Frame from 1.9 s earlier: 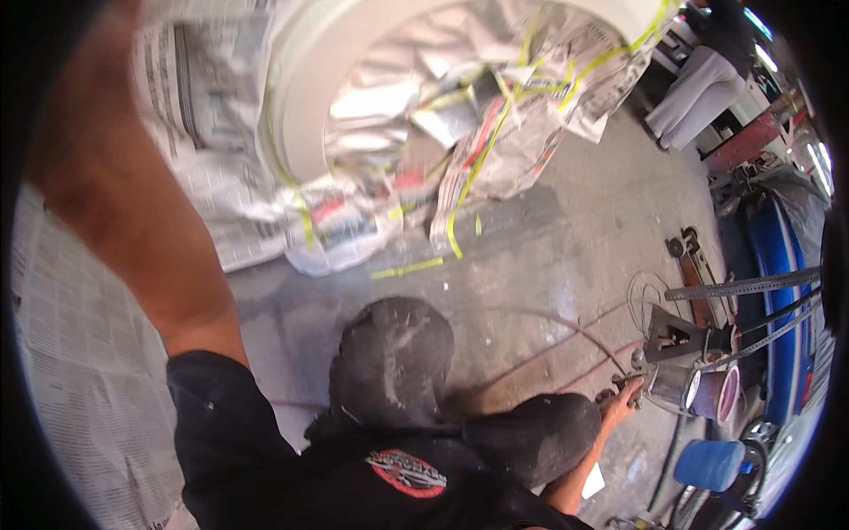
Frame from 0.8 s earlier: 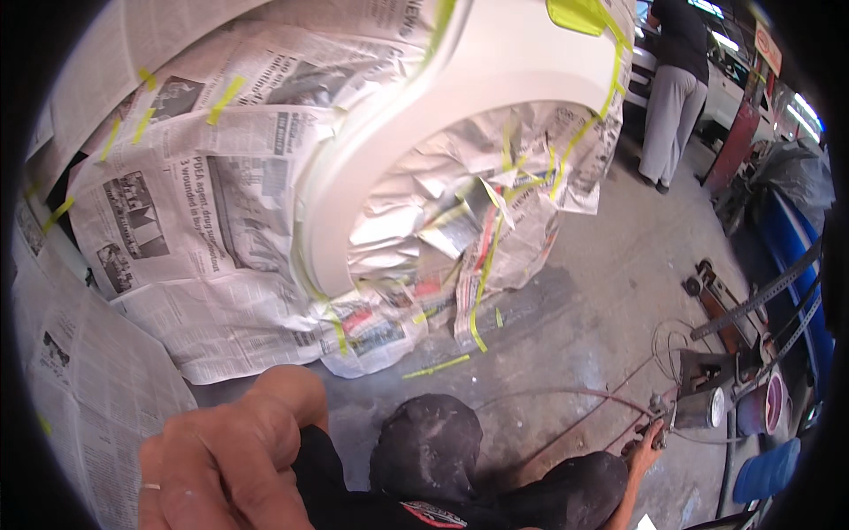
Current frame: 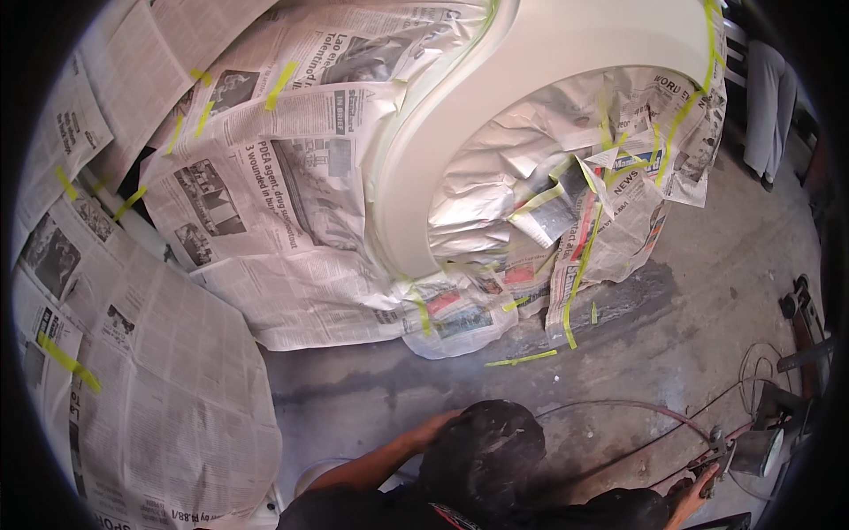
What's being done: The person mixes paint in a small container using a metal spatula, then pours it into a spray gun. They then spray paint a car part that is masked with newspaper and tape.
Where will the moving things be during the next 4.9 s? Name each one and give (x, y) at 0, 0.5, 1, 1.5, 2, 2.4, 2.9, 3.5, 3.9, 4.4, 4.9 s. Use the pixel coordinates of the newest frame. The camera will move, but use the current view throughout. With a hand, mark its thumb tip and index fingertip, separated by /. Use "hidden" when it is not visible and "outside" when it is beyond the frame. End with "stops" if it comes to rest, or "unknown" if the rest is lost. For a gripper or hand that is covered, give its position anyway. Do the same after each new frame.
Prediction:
metal spray gun with paint cup: (727, 453) (770, 383) (720, 377) (675, 400) (676, 390) (674, 384) (677, 386) (677, 386) (674, 385) (665, 385) (667, 388)
left hand: (460, 418)/(475, 415) (482, 410)/(492, 405) (473, 413)/(470, 410) (374, 267)/(318, 263) (396, 226)/(311, 209) (399, 244)/(313, 229) (420, 268)/(349, 251) (434, 266)/(354, 259) (428, 251)/(352, 252) (432, 236)/(351, 238) (427, 237)/(344, 242)
right hand: (716, 463)/(699, 467) (747, 415)/(729, 405) (701, 423)/(684, 387) (659, 461)/(649, 416) (664, 448)/(651, 405) (664, 440)/(651, 406) (665, 443)/(650, 411) (664, 442)/(651, 413) (661, 445)/(649, 409) (650, 439)/(636, 408) (648, 439)/(621, 409)

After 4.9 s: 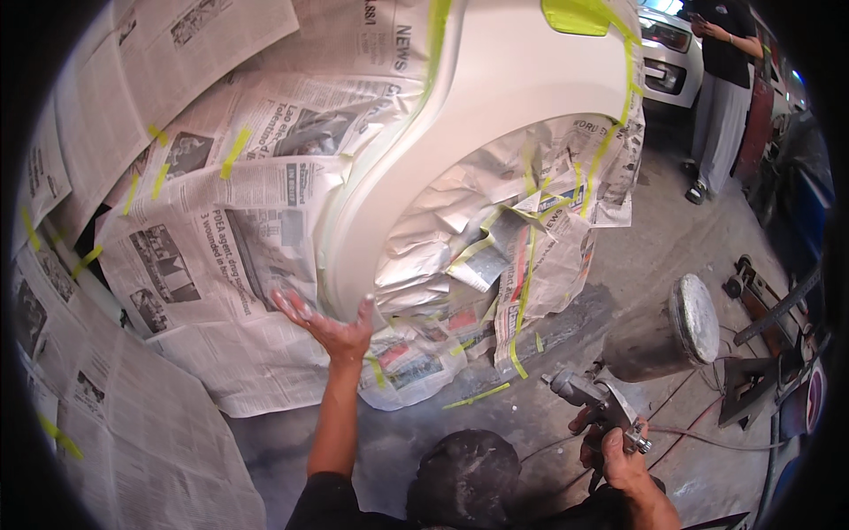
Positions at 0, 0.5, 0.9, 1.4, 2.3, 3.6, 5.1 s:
metal spray gun with paint cup: (618, 390) (656, 361) (649, 372) (638, 376) (641, 371) (727, 285) (607, 329)
left hand: (373, 297)/(301, 308) (363, 348)/(304, 332) (347, 244)/(272, 226) (457, 122)/(398, 40) (430, 137)/(365, 71) (441, 452)/(431, 440) (446, 455)/(438, 446)
right hand: (611, 434)/(582, 418) (664, 410)/(613, 396) (652, 422)/(610, 393) (648, 422)/(600, 391) (637, 416)/(599, 401) (724, 331)/(673, 311) (597, 347)/(583, 377)

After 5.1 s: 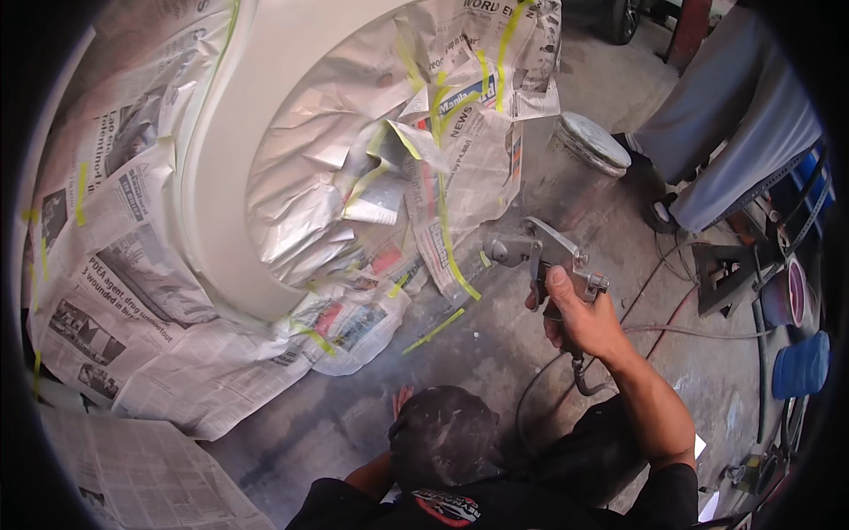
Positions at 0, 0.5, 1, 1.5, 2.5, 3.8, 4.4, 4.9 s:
metal spray gun with paint cup: (557, 238) (583, 219) (563, 237) (586, 242) (594, 327) (599, 334) (595, 334) (634, 278)
left hand: (423, 397)/(412, 391) (425, 398)/(415, 392) (430, 391)/(421, 385) (533, 242)/(538, 253) (578, 317)/(558, 334) (643, 332)/(640, 274) (594, 233)/(592, 226) (600, 357)/(605, 347)
right hand: (548, 266)/(540, 300) (564, 241)/(554, 269) (539, 260)/(539, 289) (568, 272)/(571, 282) (592, 355)/(592, 352) (584, 361)/(587, 337) (589, 369)/(583, 350) (632, 296)/(613, 317)

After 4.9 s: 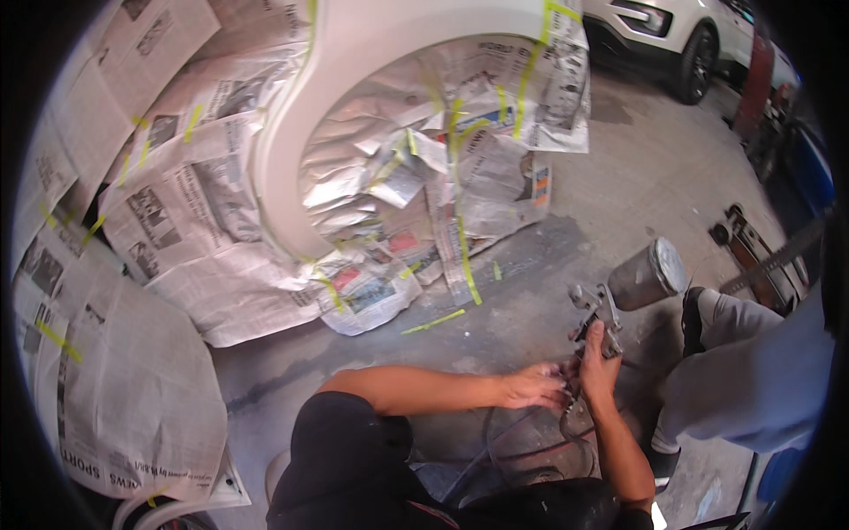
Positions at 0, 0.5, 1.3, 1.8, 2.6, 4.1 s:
metal spray gun with paint cup: (605, 305) (593, 281) (555, 244) (560, 247) (575, 268) (362, 330)
left hand: (564, 382)/(575, 376) (549, 364)/(556, 365) (532, 319)/(541, 322) (530, 321)/(538, 323) (339, 414)/(358, 420) (384, 377)/(386, 333)
right hand: (597, 320)/(579, 339) (583, 291)/(559, 316) (546, 249)/(531, 274) (545, 251)/(535, 276) (575, 291)/(555, 300) (315, 358)/(347, 366)

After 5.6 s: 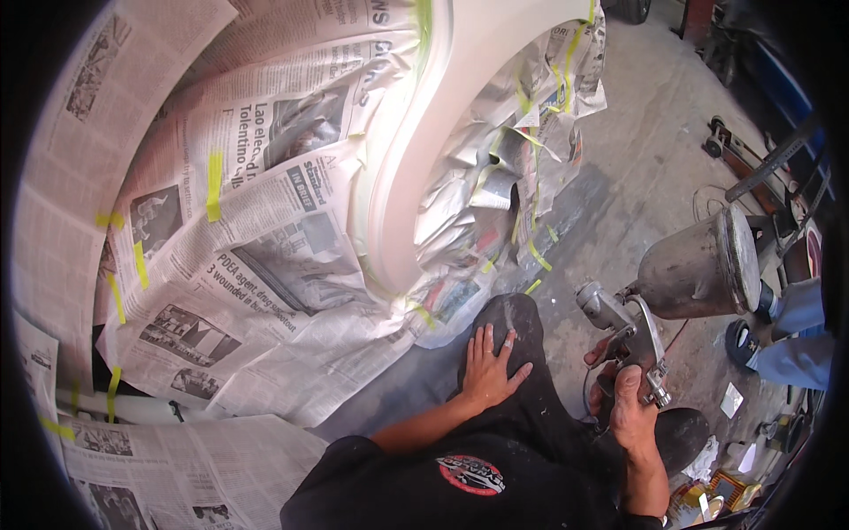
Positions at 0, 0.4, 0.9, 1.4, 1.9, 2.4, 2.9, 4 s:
metal spray gun with paint cup: (642, 318) (661, 314) (699, 268) (722, 238) (731, 210) (726, 211) (712, 234) (634, 332)
right hand: (634, 373)/(602, 351) (679, 367)/(613, 339) (685, 316)/(643, 291) (761, 305)/(678, 250) (736, 240)/(678, 238) (769, 261)/(677, 237) (773, 303)/(662, 252) (698, 373)/(603, 362)

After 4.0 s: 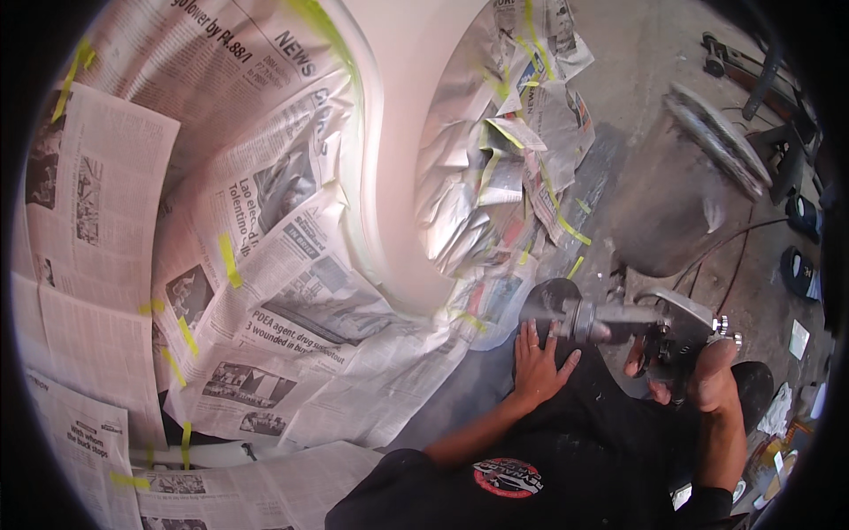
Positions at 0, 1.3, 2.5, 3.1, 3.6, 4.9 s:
metal spray gun with paint cup: (661, 305) (624, 312) (658, 314) (677, 281) (713, 208) (730, 120)
right hand: (735, 344)/(639, 341) (641, 365)/(607, 358) (718, 360)/(631, 349) (756, 343)/(641, 307) (783, 277)/(663, 243) unknown

